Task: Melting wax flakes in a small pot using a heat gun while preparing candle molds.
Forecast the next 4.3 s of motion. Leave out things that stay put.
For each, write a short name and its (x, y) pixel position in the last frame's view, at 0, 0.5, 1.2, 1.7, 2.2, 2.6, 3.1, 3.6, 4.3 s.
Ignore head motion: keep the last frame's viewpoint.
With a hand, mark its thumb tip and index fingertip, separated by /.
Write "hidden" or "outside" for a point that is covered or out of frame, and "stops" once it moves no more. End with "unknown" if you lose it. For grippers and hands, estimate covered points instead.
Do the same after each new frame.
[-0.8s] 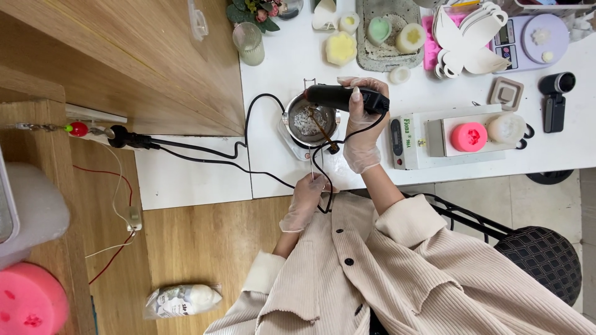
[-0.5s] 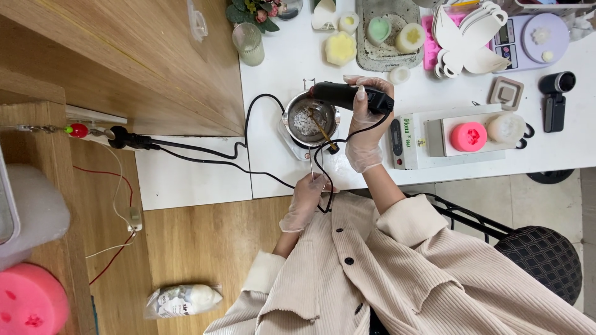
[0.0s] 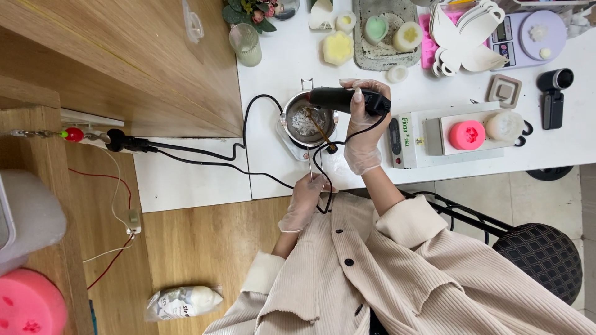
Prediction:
black heat gun with red nozzle: (347, 100) (344, 101) (349, 100) (347, 103) (360, 105) (366, 103) (422, 118) stops
left hand: (322, 177)/(328, 182) (322, 177)/(327, 183) (322, 177)/(327, 182) (323, 178)/(327, 184) (324, 180)/(328, 187) (325, 188)/(326, 191) (332, 191)/(326, 194) (340, 193)/(331, 194) (341, 192)/(334, 193)
right hand: (356, 88)/(361, 85) (355, 88)/(359, 84) (359, 82)/(360, 81) (356, 82)/(358, 83) (365, 82)/(365, 83) (370, 79)/(369, 78) (468, 96)/(448, 101) (470, 101)/(448, 105) (471, 100)/(448, 103)

